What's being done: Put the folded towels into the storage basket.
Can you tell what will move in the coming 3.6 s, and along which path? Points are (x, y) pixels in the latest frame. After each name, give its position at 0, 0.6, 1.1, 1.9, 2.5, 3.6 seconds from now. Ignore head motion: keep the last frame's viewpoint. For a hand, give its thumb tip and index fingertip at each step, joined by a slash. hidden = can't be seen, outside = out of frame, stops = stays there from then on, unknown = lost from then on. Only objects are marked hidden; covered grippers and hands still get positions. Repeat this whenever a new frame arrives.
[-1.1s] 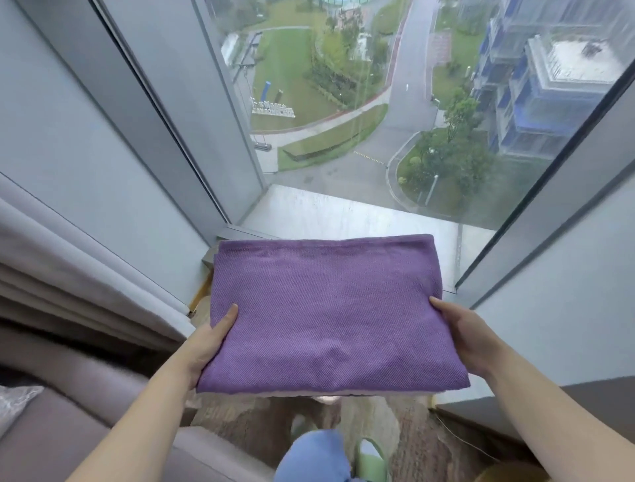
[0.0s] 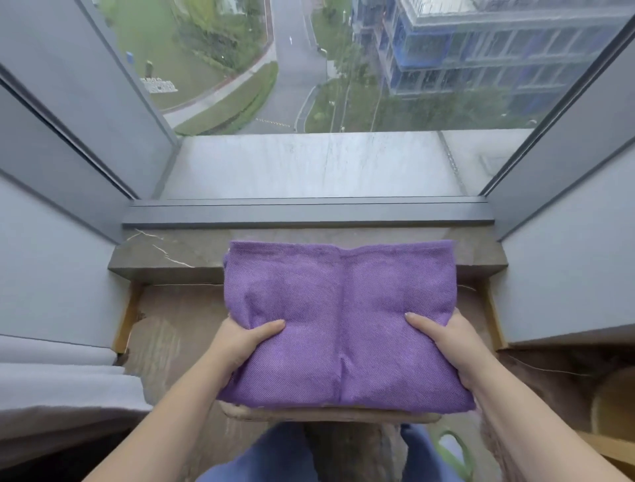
folded purple towel: (342, 326) (334, 331) (333, 339) stops
left hand: (290, 323)/(263, 307) (303, 330)/(285, 319) (307, 339)/(289, 330) (296, 330)/(279, 298) (289, 368)/(286, 305) (279, 368)/(282, 303)
right hand: (403, 317)/(417, 301) (363, 325)/(383, 315) (359, 332)/(372, 324) (359, 329)/(375, 295) (354, 327)/(372, 301) (353, 352)/(371, 303)

